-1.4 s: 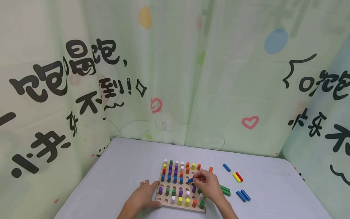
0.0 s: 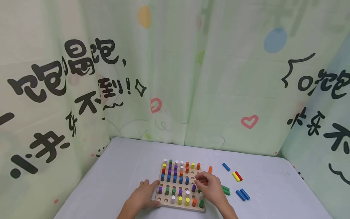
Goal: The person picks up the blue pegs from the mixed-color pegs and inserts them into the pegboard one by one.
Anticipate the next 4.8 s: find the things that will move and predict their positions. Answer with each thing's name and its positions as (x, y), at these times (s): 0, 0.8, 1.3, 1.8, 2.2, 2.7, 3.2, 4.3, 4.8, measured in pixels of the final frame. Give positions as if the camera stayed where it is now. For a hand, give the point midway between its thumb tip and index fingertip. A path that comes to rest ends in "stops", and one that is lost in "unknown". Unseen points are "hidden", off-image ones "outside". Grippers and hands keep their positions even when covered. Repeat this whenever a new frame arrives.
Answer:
blue peg: (241, 195) (241, 195) (241, 195) (241, 195) (241, 195) (240, 194) (240, 194) (230, 187) (219, 186)
right hand: (199, 178) (217, 182) (228, 186) (239, 189) (244, 191) (245, 196) (244, 196) (233, 187) (225, 186)

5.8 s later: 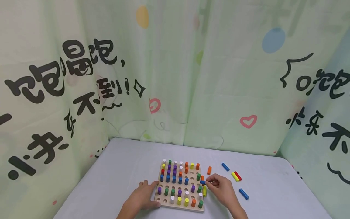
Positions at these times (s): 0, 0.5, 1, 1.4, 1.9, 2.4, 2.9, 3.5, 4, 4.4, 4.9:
blue peg: (204, 182) (198, 182) (193, 183) stops
right hand: (210, 180) (202, 177) (197, 177) (196, 177) (200, 176) (211, 180) (224, 183) (235, 187) (244, 191) (247, 193) (249, 195)

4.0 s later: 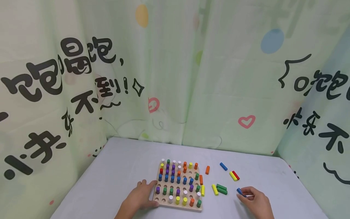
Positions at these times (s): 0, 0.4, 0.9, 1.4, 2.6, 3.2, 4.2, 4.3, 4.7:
blue peg: (241, 193) (241, 192) (241, 193) (240, 193) (219, 187) (209, 184) (198, 183) stops
right hand: (241, 191) (245, 192) (247, 194) (244, 194) (225, 187) (215, 181) (203, 178) stops

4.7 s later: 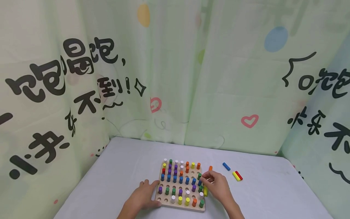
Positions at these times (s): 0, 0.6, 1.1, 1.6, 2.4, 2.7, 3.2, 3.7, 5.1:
blue peg: (226, 167) (226, 167) (226, 167) (226, 167) (227, 167) (227, 167) (226, 167) (227, 167) (216, 173)
right hand: (206, 176) (218, 176) (228, 175) (232, 172) (233, 169) (232, 168) (233, 168) (233, 168) (222, 174)

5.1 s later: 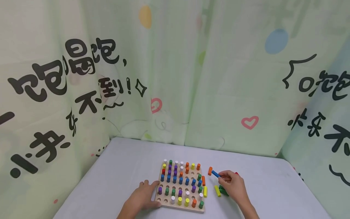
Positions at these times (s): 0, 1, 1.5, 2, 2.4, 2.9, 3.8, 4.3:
blue peg: (216, 174) (201, 174) (192, 175) (184, 179) (177, 182) (168, 183) (161, 184) (161, 184)
right hand: (222, 175) (208, 175) (200, 176) (192, 179) (184, 181) (176, 180) (166, 178) (181, 186)

